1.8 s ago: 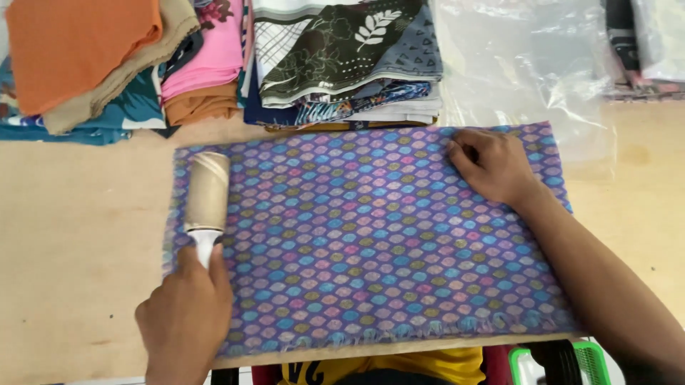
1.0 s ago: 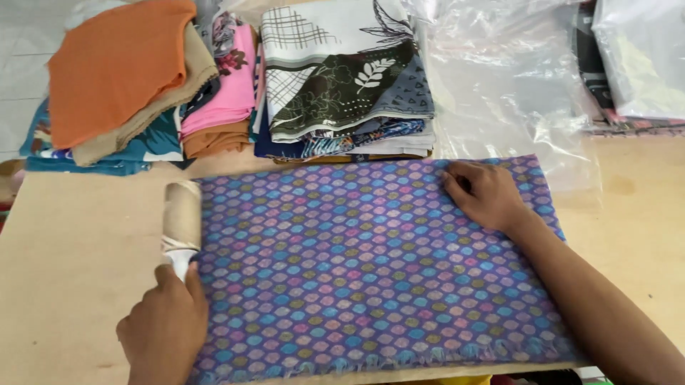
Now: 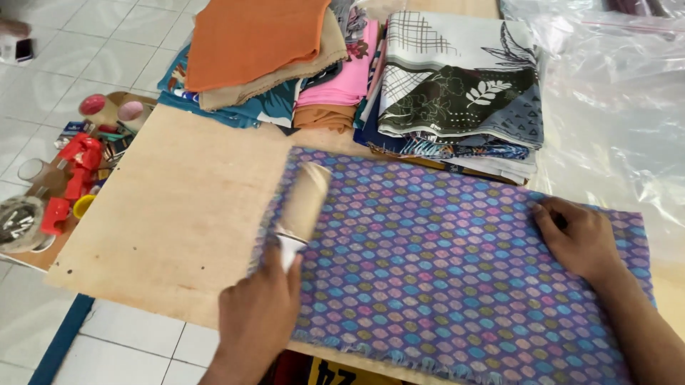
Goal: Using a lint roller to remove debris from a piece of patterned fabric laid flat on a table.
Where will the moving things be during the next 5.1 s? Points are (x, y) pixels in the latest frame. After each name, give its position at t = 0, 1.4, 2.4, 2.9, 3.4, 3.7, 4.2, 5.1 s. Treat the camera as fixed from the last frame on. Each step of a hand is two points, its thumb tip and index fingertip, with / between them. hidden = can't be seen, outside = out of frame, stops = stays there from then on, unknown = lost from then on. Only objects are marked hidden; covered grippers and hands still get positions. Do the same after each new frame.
lint roller with white handle: (299, 217) (238, 283) (397, 318) (503, 350) outside outside outside (651, 342)
left hand: (302, 264)/(274, 244) (242, 343)/(224, 345) (305, 284)/(309, 252) (325, 277)/(315, 234) stops
right hand: (538, 210)/(533, 212) (534, 211)/(539, 218) outside/(444, 342) unknown

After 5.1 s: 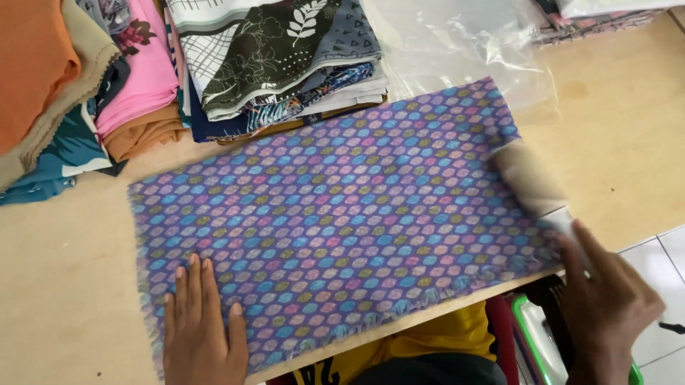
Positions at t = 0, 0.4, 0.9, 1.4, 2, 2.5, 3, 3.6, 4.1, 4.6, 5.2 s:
lint roller with white handle: (539, 192) (465, 193) (464, 166) (484, 135) (460, 126) (462, 122) (448, 132) (471, 114) (449, 135) (461, 112) (472, 103)
left hand: (237, 299)/(205, 261) (237, 302)/(205, 261) (231, 312)/(199, 268) (238, 308)/(202, 264) (305, 173)/(302, 136) (304, 174)/(300, 135) (302, 173)/(300, 134) (301, 178)/(300, 140) (286, 191)/(284, 161) unknown
right hand: (558, 242)/(576, 229) (503, 241)/(524, 211) (507, 202)/(519, 188) (520, 174)/(534, 157) (492, 145)/(504, 131) (493, 145)/(502, 124) (486, 147)/(496, 129) (501, 141)/(513, 122) (494, 145)/(497, 127) (495, 131)/(508, 118) (506, 131)/(516, 120)

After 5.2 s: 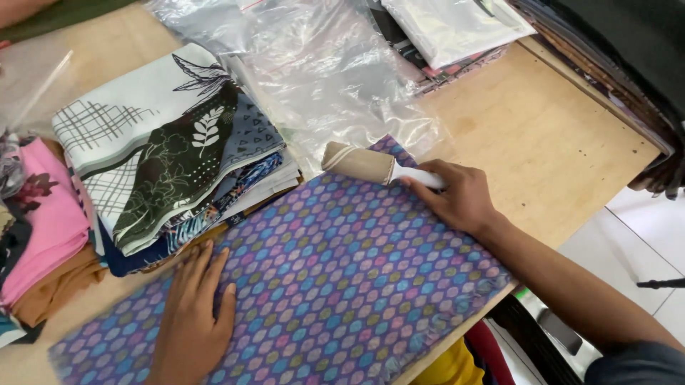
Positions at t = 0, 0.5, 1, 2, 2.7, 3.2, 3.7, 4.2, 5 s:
lint roller with white handle: (371, 167) (383, 159) (366, 201) (373, 179) (371, 211) (377, 199) (385, 180) (373, 204) (375, 197)
left hand: (234, 281)/(226, 246) (232, 283)/(225, 247) (233, 279)/(226, 245) (232, 282)/(225, 248) (224, 281)/(215, 249) (199, 287)/(201, 259) (235, 277)/(227, 246) (234, 277)/(226, 242) (230, 280)/(223, 243)
right hand: (407, 185)/(414, 171) (418, 183)/(424, 166) (405, 202)/(411, 183) (407, 198)/(414, 178) (404, 231)/(410, 215) (410, 221)/(422, 207) (420, 211)/(426, 190) (414, 233)/(415, 205) (412, 215)/(419, 196)

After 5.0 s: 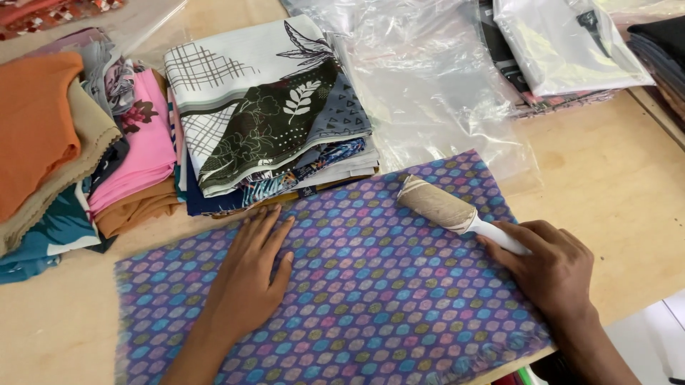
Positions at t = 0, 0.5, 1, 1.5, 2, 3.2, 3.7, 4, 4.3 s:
lint roller with white handle: (449, 212) (449, 211) (452, 211) (451, 212) (464, 198) (473, 192) (480, 187) (477, 189) (452, 206)
right hand: (485, 240)/(498, 223) (486, 246)/(498, 224) (486, 246)/(499, 224) (486, 248)/(499, 225) (493, 238)/(510, 216) (499, 228)/(514, 223) (506, 230)/(519, 218) (500, 233)/(513, 219) (485, 239)/(495, 226)

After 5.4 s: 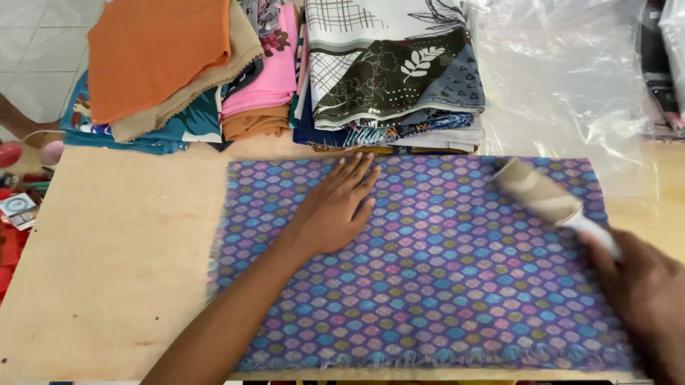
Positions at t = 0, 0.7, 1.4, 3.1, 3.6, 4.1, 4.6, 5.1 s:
lint roller with white handle: (550, 202) (636, 218) (642, 323) hidden hidden (613, 327) (627, 294) (623, 293)
left hand: (376, 199)/(380, 164) (461, 176)/(506, 162) (572, 181)/(599, 167) (561, 181)/(583, 170) (557, 174)/(586, 167) (553, 176)/(584, 171) (556, 178)/(586, 171) (557, 181)/(588, 170)
right hand: (585, 241)/(598, 245) outside outside unknown

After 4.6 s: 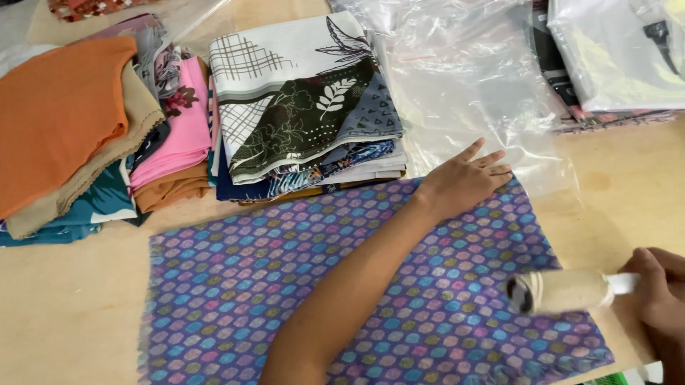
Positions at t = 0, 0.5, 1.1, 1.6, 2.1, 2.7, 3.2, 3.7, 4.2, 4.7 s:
lint roller with white handle: (573, 290) (566, 294) (563, 276) (573, 323) (566, 275) (569, 290) (562, 307) (562, 284) (562, 300) (565, 280)
left hand: (487, 186)/(512, 174) (488, 188)/(513, 174) (488, 189)/(514, 174) (489, 190)/(514, 173) (488, 191)/(513, 174) (491, 187)/(514, 173) (489, 189)/(513, 174) (489, 189)/(512, 174) (486, 186)/(513, 174) (496, 175)/(486, 189)
right hand: (639, 253)/(620, 285) (616, 252)/(646, 290) (627, 245)/(639, 286) (612, 263)/(628, 293) (634, 245)/(642, 284) (636, 251)/(623, 273) (612, 259)/(629, 288) (632, 254)/(620, 275) (614, 261)/(620, 289) (627, 251)/(613, 278)

